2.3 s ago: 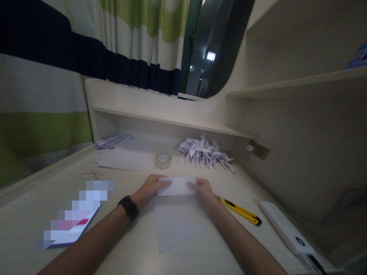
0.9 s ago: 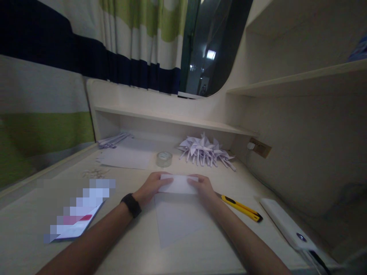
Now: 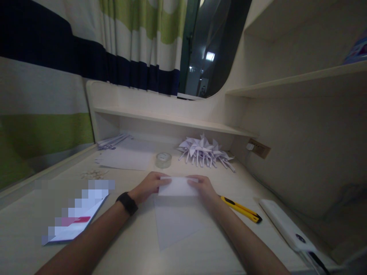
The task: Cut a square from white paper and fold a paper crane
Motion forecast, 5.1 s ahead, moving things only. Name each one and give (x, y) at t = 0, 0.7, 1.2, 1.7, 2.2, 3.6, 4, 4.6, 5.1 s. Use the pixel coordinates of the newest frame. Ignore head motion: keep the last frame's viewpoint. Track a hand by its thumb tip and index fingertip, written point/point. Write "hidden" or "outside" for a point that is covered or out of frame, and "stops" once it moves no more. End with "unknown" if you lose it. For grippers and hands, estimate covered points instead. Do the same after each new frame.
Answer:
white paper strip: (178, 186) (178, 189) (178, 191) (178, 193) (178, 190) (173, 173) (173, 174) (177, 172) (180, 174)
left hand: (173, 181)/(175, 184) (175, 184)/(179, 182) (175, 182)/(177, 186) (177, 191)/(178, 195) (178, 188)/(177, 190) (173, 177)/(174, 174) (174, 178)/(175, 175) (174, 175)/(175, 172) (177, 184)/(178, 180)
right hand: (188, 182)/(186, 179) (187, 186)/(185, 181) (188, 188)/(185, 185) (187, 190)/(183, 182) (190, 178)/(188, 171) (185, 183)/(184, 181) (185, 183)/(185, 181) (184, 184)/(184, 178) (188, 181)/(187, 180)

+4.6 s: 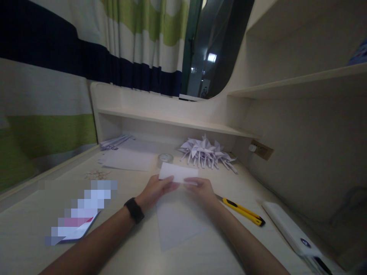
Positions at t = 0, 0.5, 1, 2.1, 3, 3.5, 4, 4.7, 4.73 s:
white paper strip: (178, 173) (182, 175) (182, 175) (180, 184) (177, 190) (177, 192) stops
left hand: (175, 177)/(177, 173) (178, 185)/(180, 181) (179, 183)/(181, 182) (174, 183)/(172, 187) (173, 187)/(171, 186) (174, 190)/(175, 194) (175, 193)/(176, 192) (175, 195)/(176, 199) (175, 195)/(176, 199)
right hand: (186, 186)/(185, 180) (190, 182)/(188, 181) (191, 181)/(190, 180) (187, 187)/(187, 188) (187, 192)/(181, 193) (185, 195)/(179, 191) (183, 196)/(179, 194) (187, 196)/(182, 197) (187, 196)/(182, 197)

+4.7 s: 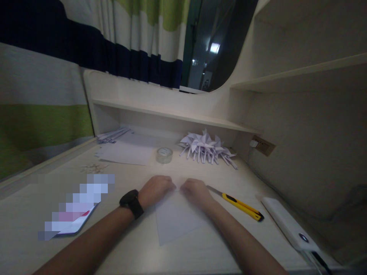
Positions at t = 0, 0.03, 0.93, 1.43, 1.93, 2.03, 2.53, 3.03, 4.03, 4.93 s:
white paper strip: (178, 188) (178, 188) (178, 188) (179, 189) (179, 189) (179, 189) (178, 189) (179, 188) (180, 186) (183, 175)
left hand: (174, 189)/(175, 193) (174, 189)/(175, 194) (172, 189)/(172, 191) (173, 190)/(173, 191) (173, 189)/(173, 193) (172, 189)/(172, 193) (171, 189)/(171, 192) (171, 188)/(171, 191) (169, 188)/(170, 190) (175, 175)/(172, 181)
right hand: (186, 191)/(180, 191) (186, 190)/(180, 191) (185, 192)/(185, 193) (187, 192)/(184, 192) (189, 191)/(185, 192) (189, 191)/(186, 193) (187, 192)/(186, 193) (189, 191)/(185, 190) (188, 186)/(187, 183) (194, 171)/(196, 172)

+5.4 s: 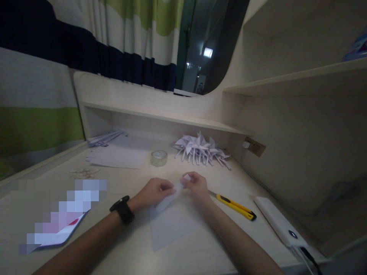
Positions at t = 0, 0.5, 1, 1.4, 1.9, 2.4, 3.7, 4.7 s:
white paper strip: (173, 193) (171, 176) (170, 178) (173, 177) (174, 180) (174, 181) (175, 182) (174, 186)
left hand: (176, 190)/(173, 195) (173, 181)/(175, 184) (171, 177)/(170, 180) (171, 179)/(168, 182) (171, 182)/(170, 184) (171, 182)/(171, 182) (172, 184)/(171, 186) (173, 187)/(173, 188)
right hand: (180, 179)/(183, 177) (170, 190)/(176, 190) (175, 183)/(177, 186) (181, 178)/(182, 180) (180, 180)/(181, 181) (179, 181)/(180, 181) (181, 181)/(181, 183) (178, 184)/(181, 184)

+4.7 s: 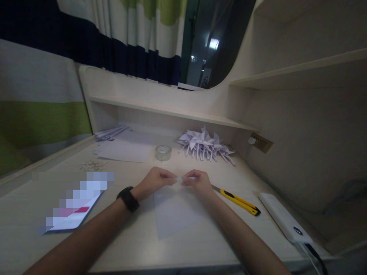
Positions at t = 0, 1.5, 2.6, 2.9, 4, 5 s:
white paper strip: (179, 180) (178, 179) (179, 182) (178, 181) (178, 186) (177, 187)
left hand: (178, 181)/(178, 181) (179, 180)/(178, 181) (178, 183)/(177, 184) (177, 183)/(177, 183) (176, 183)/(172, 191) (175, 181)/(172, 188)
right hand: (182, 178)/(185, 178) (182, 178)/(183, 178) (182, 182)/(182, 181) (180, 182)/(180, 180) (182, 184)/(181, 185) (181, 184)/(181, 186)

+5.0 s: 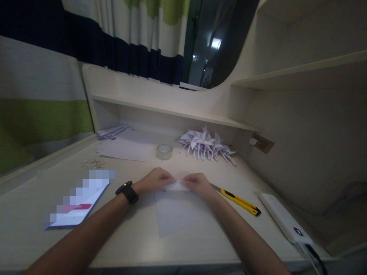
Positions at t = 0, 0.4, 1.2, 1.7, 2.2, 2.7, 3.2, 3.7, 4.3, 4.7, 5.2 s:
white paper strip: (178, 186) (178, 185) (179, 181) (179, 178) (179, 179) (179, 181) (180, 181) (180, 181) (181, 179) stops
left hand: (176, 180)/(173, 187) (175, 180)/(173, 185) (176, 176)/(175, 180) (175, 175)/(177, 175) (175, 178)/(176, 176) (174, 175)/(174, 179) (175, 177)/(175, 181) (175, 176)/(176, 180) (175, 173)/(176, 175) (174, 169)/(175, 175) (174, 170)/(175, 172)
right hand: (182, 183)/(182, 185) (182, 185)/(183, 185) (187, 178)/(185, 181) (189, 176)/(185, 174) (188, 179)/(186, 175) (187, 178)/(186, 178) (189, 179)/(188, 178) (189, 179)/(189, 177) (190, 178)/(187, 176) (190, 176)/(187, 175) (191, 174)/(187, 174)

